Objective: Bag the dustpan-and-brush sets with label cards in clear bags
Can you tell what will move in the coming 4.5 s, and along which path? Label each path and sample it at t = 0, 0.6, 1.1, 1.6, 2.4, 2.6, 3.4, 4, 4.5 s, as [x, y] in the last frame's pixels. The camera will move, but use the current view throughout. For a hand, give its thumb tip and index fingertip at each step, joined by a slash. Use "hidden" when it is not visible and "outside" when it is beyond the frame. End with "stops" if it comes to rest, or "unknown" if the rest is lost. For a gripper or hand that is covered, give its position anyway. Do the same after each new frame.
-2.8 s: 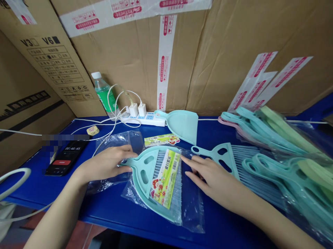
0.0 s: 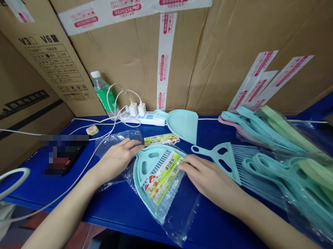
bagged teal dustpan-and-brush set with label: [159, 176] [160, 173] [162, 169] [163, 168] [164, 165] stops
left hand: [134, 151]/[145, 149] [133, 150]/[142, 148] [146, 157]/[150, 146] [152, 164]/[154, 149] [153, 197]/[162, 200] [147, 202]/[161, 203] [150, 196]/[160, 200] [142, 197]/[158, 201] [138, 197]/[157, 201]
right hand: [190, 167]/[179, 173] [188, 172]/[180, 180] [185, 177]/[181, 185] [183, 179]/[182, 186] [187, 185]/[183, 193] [196, 186]/[184, 191] [201, 185]/[187, 187] [203, 185]/[188, 190] [205, 185]/[189, 189]

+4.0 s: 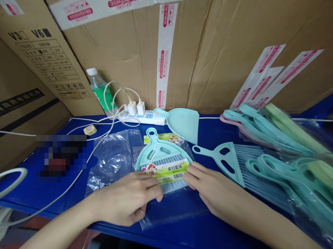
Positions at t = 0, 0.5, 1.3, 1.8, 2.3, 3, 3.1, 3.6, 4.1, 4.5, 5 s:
left hand: [142, 201]/[158, 205] [138, 201]/[157, 206] [132, 199]/[153, 200] [137, 199]/[154, 203] [130, 203]/[147, 212] [136, 197]/[138, 203] [136, 197]/[138, 203] [149, 187]/[147, 196] [146, 179]/[143, 187] [144, 174]/[142, 181] [143, 176]/[144, 179]
right hand: [205, 188]/[190, 192] [208, 187]/[191, 192] [204, 190]/[187, 191] [205, 189]/[194, 193] [215, 189]/[197, 193] [206, 201]/[197, 191] [202, 199]/[198, 192] [193, 179]/[196, 190] [190, 174]/[195, 188] [188, 172]/[197, 186] [190, 163]/[198, 176]

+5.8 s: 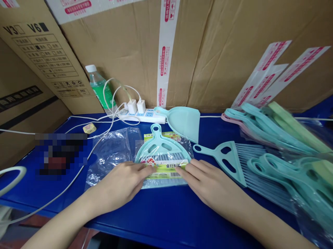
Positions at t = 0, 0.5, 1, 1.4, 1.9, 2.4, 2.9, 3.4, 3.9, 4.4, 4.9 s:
left hand: [141, 176]/[157, 173] [143, 177]/[155, 173] [140, 174]/[153, 171] [142, 176]/[155, 179] [142, 175]/[158, 178] [140, 175]/[154, 179] [137, 173]/[141, 181] [135, 174]/[139, 179] [140, 172]/[140, 179] [140, 172]/[151, 170] [141, 173]/[151, 171]
right hand: [190, 172]/[176, 170] [176, 181]/[167, 170] [177, 182]/[166, 170] [178, 182]/[166, 170] [181, 179]/[172, 169] [186, 173]/[178, 172] [189, 169]/[183, 173] [191, 166]/[193, 178] stops

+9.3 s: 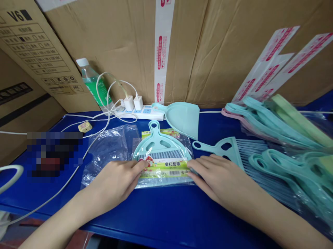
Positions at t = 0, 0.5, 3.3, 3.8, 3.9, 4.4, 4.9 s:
bagged teal dustpan-and-brush set with label: [162, 158] [162, 159] hidden hidden hidden outside outside
left hand: [140, 171]/[149, 166] [139, 171]/[148, 166] [138, 169]/[133, 177] [137, 168]/[134, 177] [137, 169]/[133, 177] [135, 167]/[133, 174] [152, 168]/[156, 172]

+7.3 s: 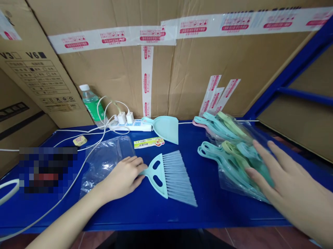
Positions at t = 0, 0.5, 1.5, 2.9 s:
teal dustpan: [166, 128] [166, 128] [166, 128] [186, 162]
left hand: [142, 174]/[146, 174] [140, 173]/[145, 173] [140, 176]/[142, 173] [140, 167]/[144, 165]
right hand: [243, 164]/[247, 141] [177, 150]/[172, 141] [173, 143]/[170, 145] [204, 188]/[198, 200]

